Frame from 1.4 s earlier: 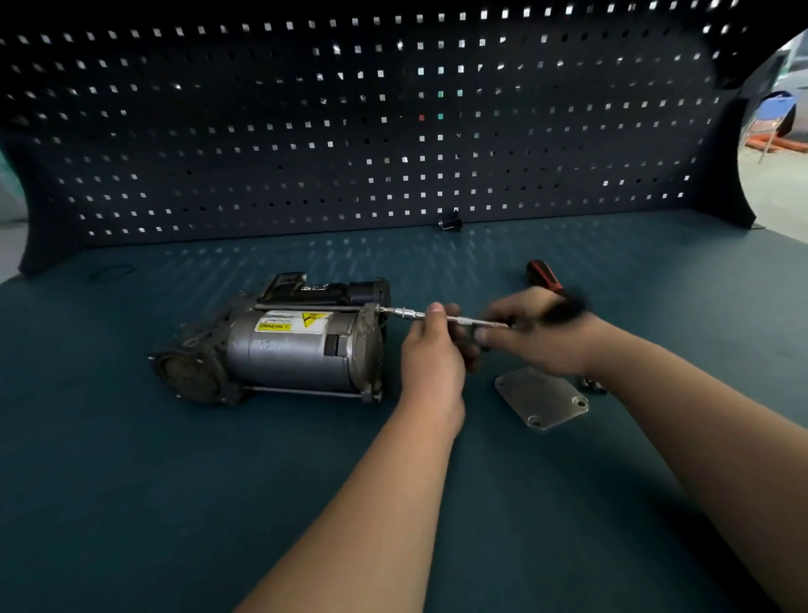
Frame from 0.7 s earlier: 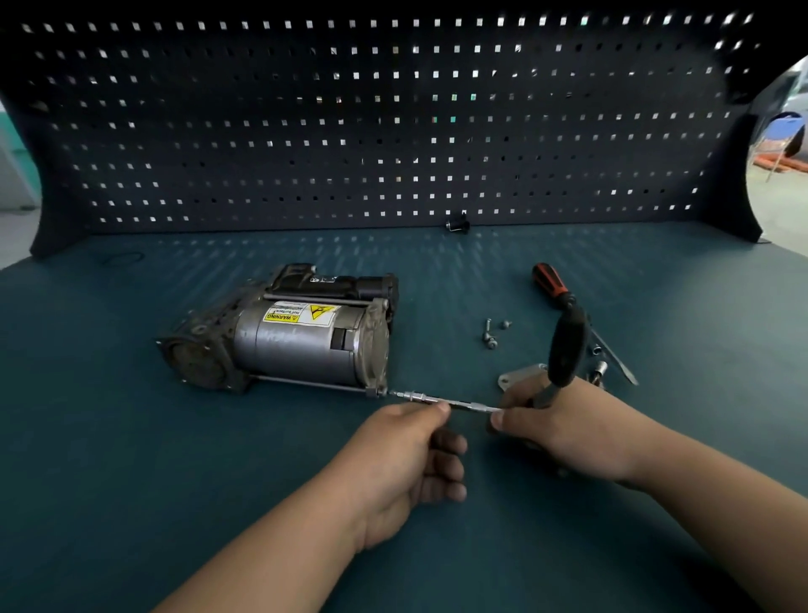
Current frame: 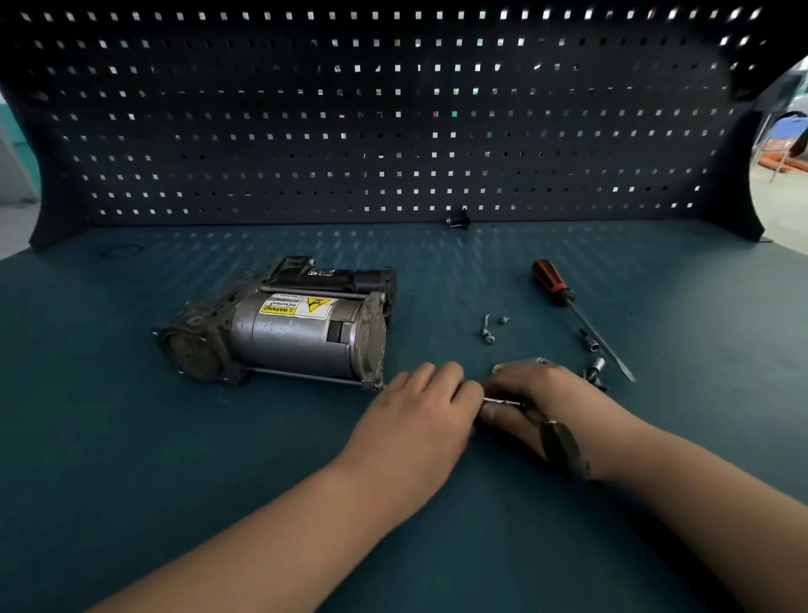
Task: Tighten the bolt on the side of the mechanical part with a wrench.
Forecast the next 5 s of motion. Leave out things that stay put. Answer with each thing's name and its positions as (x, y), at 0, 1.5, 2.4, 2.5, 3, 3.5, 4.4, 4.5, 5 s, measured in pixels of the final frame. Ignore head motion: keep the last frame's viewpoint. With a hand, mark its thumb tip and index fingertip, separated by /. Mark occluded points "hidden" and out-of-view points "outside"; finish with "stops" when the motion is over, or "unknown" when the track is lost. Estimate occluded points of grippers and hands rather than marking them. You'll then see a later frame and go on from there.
ratchet wrench with extension bar: (528, 409) (523, 352) (525, 358) (525, 349) stops
left hand: (462, 429)/(460, 414) (418, 367)/(408, 358) (430, 351)/(426, 342) (433, 359)/(430, 339) (426, 356)/(422, 347) stops
right hand: (475, 411)/(477, 409) (513, 368)/(502, 350) (513, 373)/(506, 346) (510, 349)/(506, 347) (510, 373)/(512, 349) (511, 325)/(513, 359) (510, 351)/(502, 348) (510, 369)/(501, 352) (512, 334)/(500, 355)

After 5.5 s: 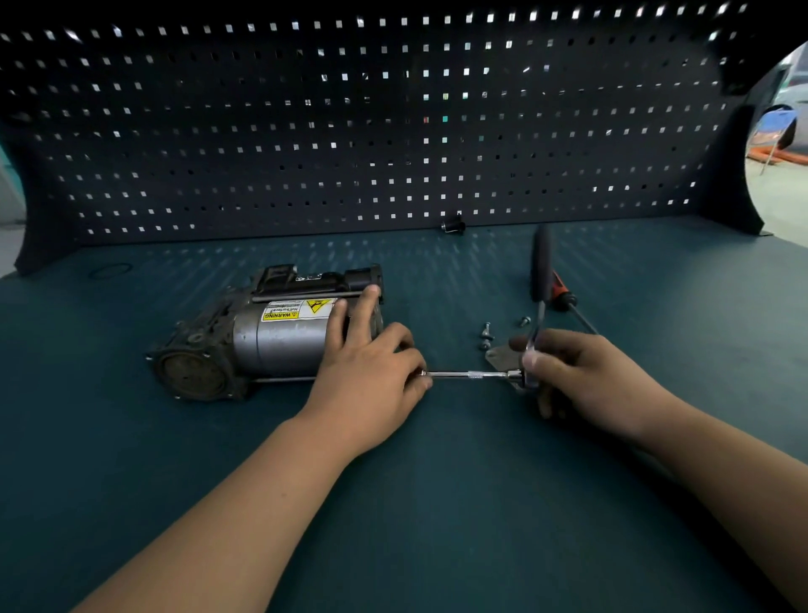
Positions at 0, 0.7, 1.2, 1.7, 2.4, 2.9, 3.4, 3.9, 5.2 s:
left hand: (433, 368)/(421, 359) (434, 368)/(424, 353) (433, 363)/(429, 354) (436, 363)/(435, 354) (435, 366)/(431, 355) (434, 371)/(425, 355) (434, 367)/(430, 355) (431, 367)/(424, 360) (383, 391)/(358, 282)
right hand: (517, 355)/(511, 365) (513, 348)/(511, 366) (515, 396)/(505, 374) (514, 347)/(508, 360) (510, 348)/(511, 371) (511, 332)/(517, 370) (510, 387)/(509, 361) (507, 374)/(507, 357) (507, 332)/(519, 381)

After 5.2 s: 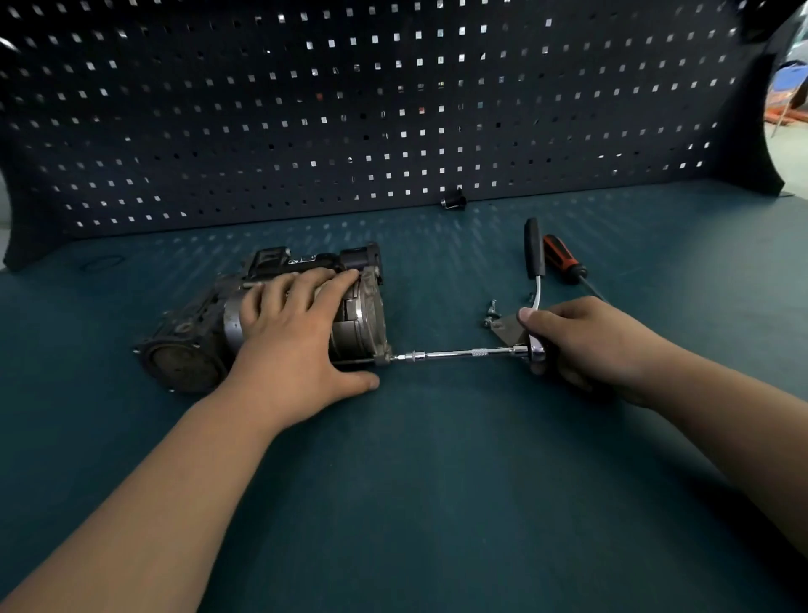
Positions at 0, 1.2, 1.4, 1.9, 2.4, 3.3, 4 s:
ratchet wrench with extension bar: (535, 341) (534, 348) (536, 343) (534, 358) (539, 359) (563, 293) (551, 369)
left hand: (385, 376)/(354, 262) (387, 377)/(340, 253) (385, 378)/(335, 247) (390, 379)/(334, 250) (394, 378)/(331, 248) (376, 346)/(363, 293) (340, 416)/(339, 281)
right hand: (515, 308)/(530, 360) (520, 367)/(504, 339) (513, 337)/(523, 355) (524, 382)/(505, 360) (512, 340)/(539, 387) (544, 288)/(530, 292) (516, 382)/(518, 366)

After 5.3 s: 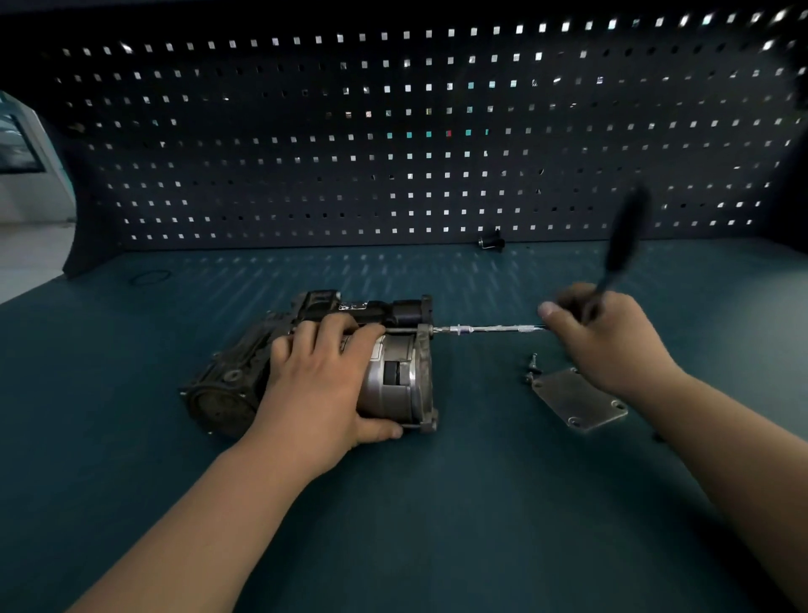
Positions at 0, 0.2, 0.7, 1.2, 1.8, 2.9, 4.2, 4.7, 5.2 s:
ratchet wrench with extension bar: (585, 316) (577, 324) (618, 343) (605, 398) (613, 411) (584, 432) (582, 472) (590, 429) (586, 476)
left hand: (409, 434)/(383, 320) (410, 430)/(381, 323) (411, 431)/(380, 325) (428, 439)/(388, 315) (455, 433)/(384, 307) (423, 446)/(378, 307) (425, 447)/(371, 325) (430, 447)/(372, 320) (378, 431)/(347, 317)
right hand: (535, 302)/(552, 330) (540, 309)/(535, 320) (582, 328)/(595, 361) (554, 382)/(585, 420) (563, 392)/(585, 431) (534, 405)/(555, 437) (538, 463)/(534, 464) (537, 470)/(537, 482) (537, 463)/(537, 462)

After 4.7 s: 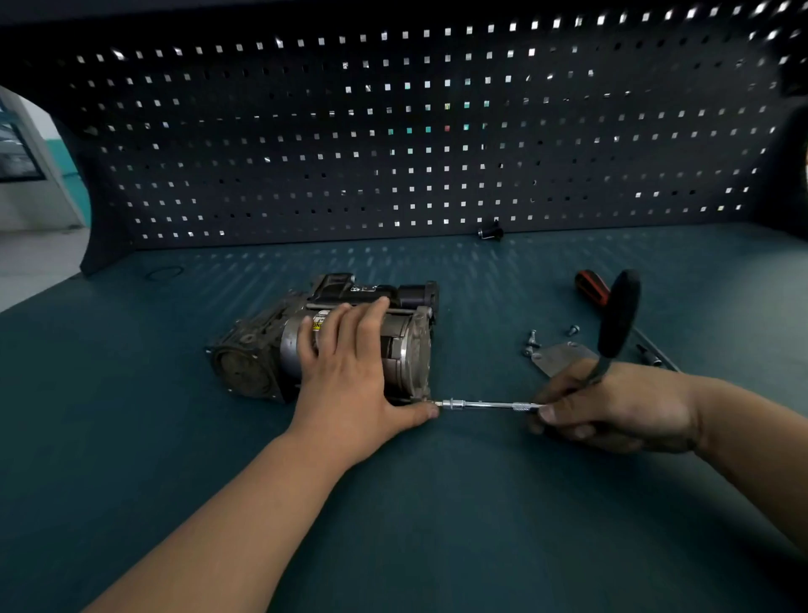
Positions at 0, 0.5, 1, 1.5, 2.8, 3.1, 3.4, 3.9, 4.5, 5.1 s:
ratchet wrench with extension bar: (583, 386) (581, 429) (595, 391) (592, 407) (592, 422) (601, 394) (599, 398) (602, 387) (606, 386) (596, 402)
metal compressor motor with yellow label: (328, 343) (327, 341) (328, 341) (329, 343) (327, 349) (327, 349) (327, 353) (328, 353) (330, 355) (307, 360)
left hand: (439, 408)/(384, 296) (390, 398)/(359, 296) (390, 339)/(355, 303) (374, 321)/(351, 314) (379, 329)/(352, 319) (379, 329)/(351, 319) (379, 330)/(350, 321) (380, 324)/(352, 317) (376, 329)/(350, 310) (569, 396)/(531, 402)
right hand: (536, 424)/(537, 436) (536, 420)/(537, 421) (533, 421)/(543, 429) (538, 414)/(553, 433) (557, 410)/(551, 408) (542, 426)/(558, 437) (536, 407)/(552, 432) (545, 411)/(549, 429) (553, 397)/(580, 375) (612, 300)/(624, 358)

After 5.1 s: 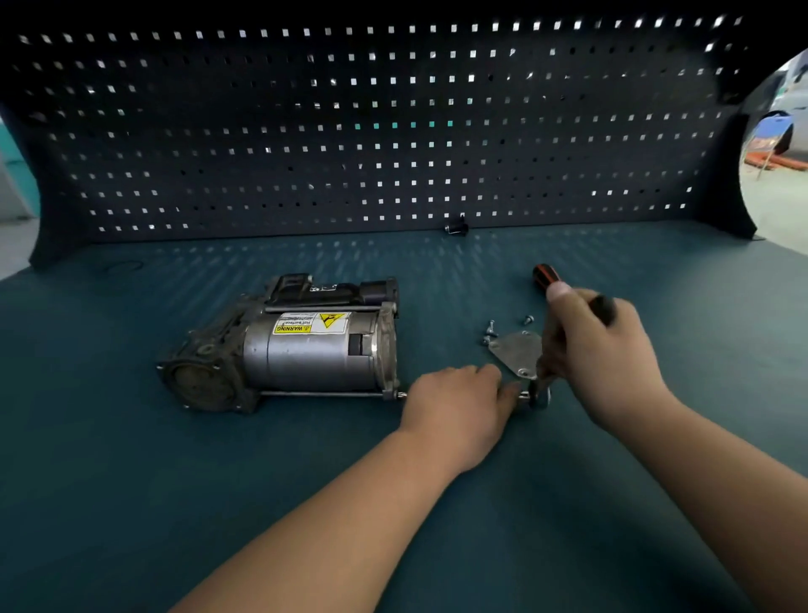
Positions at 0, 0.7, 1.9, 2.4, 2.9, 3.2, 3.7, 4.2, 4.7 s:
ratchet wrench with extension bar: (540, 384) (533, 377) (525, 401) (521, 395) (517, 392) (516, 404) (512, 393) (509, 401) (504, 397)
left hand: (519, 380)/(487, 388) (524, 382)/(481, 391) (490, 383)/(469, 405) (487, 384)/(457, 408) (481, 380)/(460, 401) (479, 390)/(450, 413) (478, 382)/(453, 410) (478, 384)/(449, 410) (474, 380)/(446, 408)
right hand: (551, 291)/(562, 343) (524, 315)/(550, 358) (507, 329)/(531, 381) (486, 273)/(503, 297) (502, 273)/(513, 310) (490, 312)/(493, 328) (486, 277)/(504, 314) (476, 286)/(500, 317) (477, 305)/(486, 315)

